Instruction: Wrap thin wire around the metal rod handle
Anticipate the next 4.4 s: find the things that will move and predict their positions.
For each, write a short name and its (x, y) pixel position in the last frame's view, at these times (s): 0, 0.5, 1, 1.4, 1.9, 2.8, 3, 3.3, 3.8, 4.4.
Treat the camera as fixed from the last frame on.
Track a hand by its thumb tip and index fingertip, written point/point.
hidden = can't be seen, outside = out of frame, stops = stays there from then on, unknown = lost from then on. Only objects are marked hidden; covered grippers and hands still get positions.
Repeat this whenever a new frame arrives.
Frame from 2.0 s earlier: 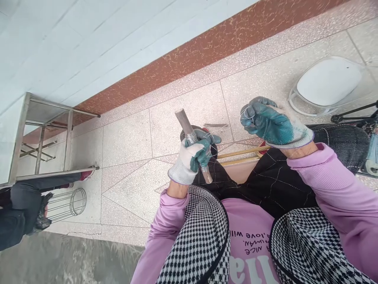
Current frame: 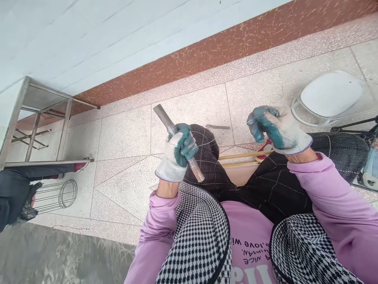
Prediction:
metal rod with wire wrapping: (180, 144) (214, 147) (203, 148) (208, 153) (213, 160) (200, 140) (201, 140) (203, 142) (200, 141) (205, 142)
thin silver wire: (247, 131) (245, 131) (223, 143) (227, 146) (230, 145) (218, 150) (225, 143) (232, 139) (238, 137) (246, 127)
left hand: (190, 128)/(182, 137) (234, 161)/(229, 154) (223, 150)/(217, 148) (231, 152)/(218, 153) (229, 155)/(221, 160) (212, 142)/(208, 143) (213, 142)/(208, 145) (212, 143)/(208, 142) (209, 143)/(204, 141) (211, 145)/(208, 142)
right hand: (254, 108)/(253, 126) (250, 106)/(248, 121) (224, 138)/(223, 137) (227, 145)/(225, 140) (228, 144)/(226, 143) (217, 152)/(215, 154) (226, 149)/(217, 134) (234, 140)/(225, 134) (233, 131)/(239, 141) (240, 115)/(232, 123)

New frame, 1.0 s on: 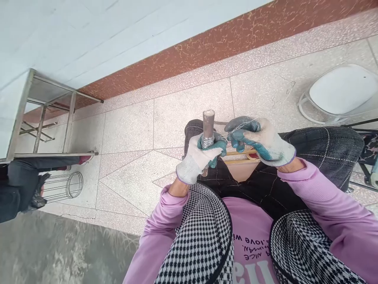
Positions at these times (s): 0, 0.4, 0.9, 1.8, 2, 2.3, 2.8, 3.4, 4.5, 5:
metal rod with wire wrapping: (207, 144) (212, 148) (217, 156) (204, 136) (205, 136) (206, 137) (203, 137) (208, 137) (177, 134) (214, 140)
thin silver wire: (227, 138) (231, 141) (235, 140) (222, 146) (229, 138) (236, 134) (243, 132) (251, 122) (271, 135) (306, 125)
left hand: (226, 146)/(220, 144) (235, 147)/(221, 148) (234, 151)/(224, 156) (216, 138)/(211, 139) (216, 137)/(211, 141) (215, 139)/(211, 138) (212, 139)/(207, 137) (214, 141)/(211, 138) (189, 116)/(185, 122) (220, 122)/(217, 123)
right hand: (228, 133)/(227, 133) (231, 140)/(229, 136) (232, 140)/(230, 139) (221, 147)/(218, 149) (229, 145)/(220, 130) (239, 135)/(229, 129) (238, 126)/(244, 137) (246, 110)/(237, 118) (269, 127)/(271, 129) (308, 111)/(313, 120)

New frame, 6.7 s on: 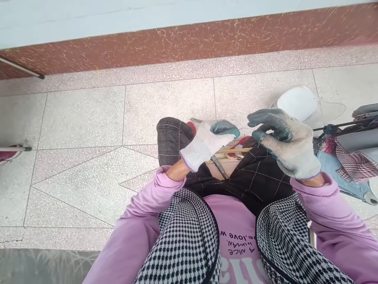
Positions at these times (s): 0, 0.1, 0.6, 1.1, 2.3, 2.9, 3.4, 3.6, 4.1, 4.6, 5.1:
thin silver wire: (248, 135) (247, 136) (247, 140) (237, 135) (233, 91) (232, 87) (227, 92) (225, 92) (227, 96) (228, 94) (217, 96)
left hand: (234, 135)/(234, 133) (231, 134)/(232, 132) (233, 141)/(232, 147) (220, 136)/(218, 137) (221, 95)/(224, 99) (226, 92)/(227, 104) (222, 95)/(224, 102) (219, 95)/(219, 100) (217, 96)/(215, 98) (221, 96)/(218, 99) (217, 92)/(212, 90)
right hand: (255, 132)/(250, 122) (259, 125)/(256, 118) (259, 131)/(258, 141) (239, 130)/(246, 132) (231, 70)/(241, 87) (229, 76)/(234, 84) (238, 88)/(236, 87) (238, 89)/(236, 89) (238, 94)/(235, 96) (239, 91)/(232, 89) (219, 104)/(219, 104)

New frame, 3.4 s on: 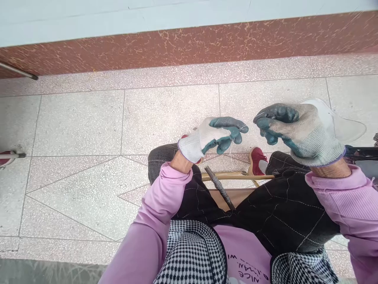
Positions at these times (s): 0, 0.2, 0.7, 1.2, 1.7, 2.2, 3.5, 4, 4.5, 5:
thin silver wire: (246, 127) (243, 126) (243, 125) (244, 122) (231, 125) (239, 124) (238, 130) (239, 127) stops
left hand: (240, 133)/(240, 135) (237, 130)/(234, 130) (231, 124)/(227, 125) (236, 124)/(231, 126) (230, 119)/(225, 116) (230, 118)/(228, 119) (238, 133)/(236, 134) (238, 133)/(236, 134) (237, 125)/(234, 128) (236, 125)/(233, 126)
right hand: (260, 126)/(258, 123) (260, 125)/(258, 124) (256, 125)/(253, 125) (258, 122)/(249, 117) (235, 136)/(233, 135) (250, 127)/(245, 130) (255, 118)/(243, 125) (252, 129)/(240, 129) (247, 134)/(244, 138) (253, 127)/(246, 129)

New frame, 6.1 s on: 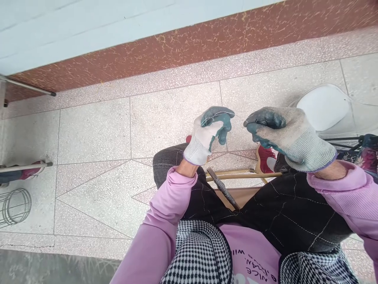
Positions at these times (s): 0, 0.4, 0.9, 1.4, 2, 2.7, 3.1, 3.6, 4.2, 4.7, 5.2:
thin silver wire: (236, 119) (234, 121) (234, 125) (232, 124) (237, 124) (237, 124) (235, 129) (245, 132) (246, 137) stops
left hand: (233, 112)/(228, 117) (225, 109)/(225, 114) (230, 107)/(224, 120) (223, 109)/(221, 116) (234, 113)/(227, 119) (229, 110)/(227, 119) (226, 106)/(225, 125) (243, 136)/(239, 133) (244, 141)/(239, 138) (246, 142)/(241, 139) (243, 139)/(241, 136)
right hand: (247, 126)/(245, 128) (243, 132)/(240, 132) (242, 137)/(245, 140) (243, 137)/(242, 139) (243, 132)/(241, 137) (248, 132)/(243, 134) (247, 139)/(244, 143) (250, 134)/(250, 143) (248, 139)/(251, 143) (251, 145)/(254, 145) (250, 141)/(253, 144)

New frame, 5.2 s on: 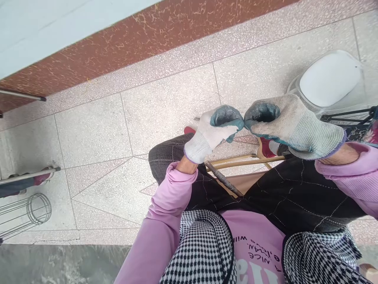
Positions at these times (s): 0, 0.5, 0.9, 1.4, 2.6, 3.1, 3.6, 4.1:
thin silver wire: (243, 121) (243, 120) (243, 121) (243, 122) (240, 118) (237, 116) (240, 115) (236, 115)
right hand: (247, 127)/(250, 130) (250, 121)/(250, 124) (244, 126)/(247, 131) (248, 126)/(249, 131) (246, 118)/(243, 123) (237, 115)/(239, 120) (240, 114)/(243, 117) (233, 117)/(235, 116)

